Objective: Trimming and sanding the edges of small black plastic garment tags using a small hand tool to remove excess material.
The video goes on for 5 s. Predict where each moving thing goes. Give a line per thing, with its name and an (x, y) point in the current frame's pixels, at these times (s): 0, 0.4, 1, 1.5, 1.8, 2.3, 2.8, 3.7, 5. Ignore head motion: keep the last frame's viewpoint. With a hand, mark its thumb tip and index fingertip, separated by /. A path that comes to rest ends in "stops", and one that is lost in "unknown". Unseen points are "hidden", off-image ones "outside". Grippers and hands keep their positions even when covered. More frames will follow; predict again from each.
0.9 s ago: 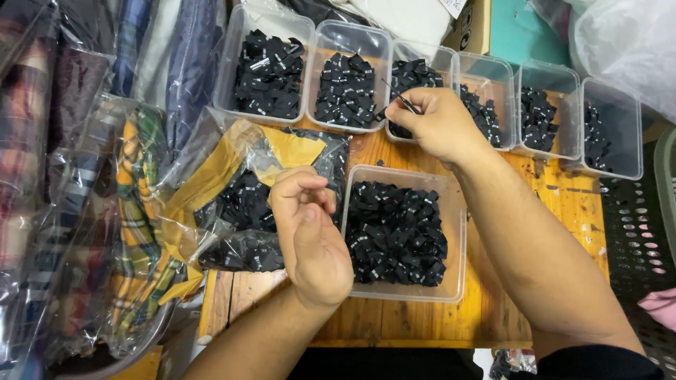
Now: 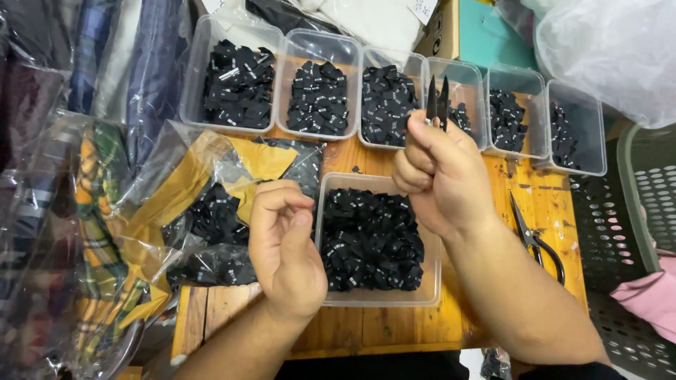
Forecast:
small black thread snips: (436, 108) (381, 109) (456, 180) (475, 216) (470, 224) (468, 226) (482, 244) (472, 240) (465, 235)
left hand: (301, 214)/(308, 207) (295, 207)/(303, 199) (322, 198)/(320, 192) (315, 235)/(339, 240) (321, 244)/(353, 239) (364, 263)/(379, 253) (351, 258)/(364, 258) (354, 247)/(363, 256) (360, 233)/(376, 194)
right hand: (414, 122)/(430, 149) (361, 108)/(360, 119) (435, 177)/(420, 175) (454, 205)/(441, 202) (447, 214)/(435, 208) (440, 217)/(434, 209) (452, 230)/(448, 224) (444, 226)/(436, 221) (436, 225)/(432, 221)

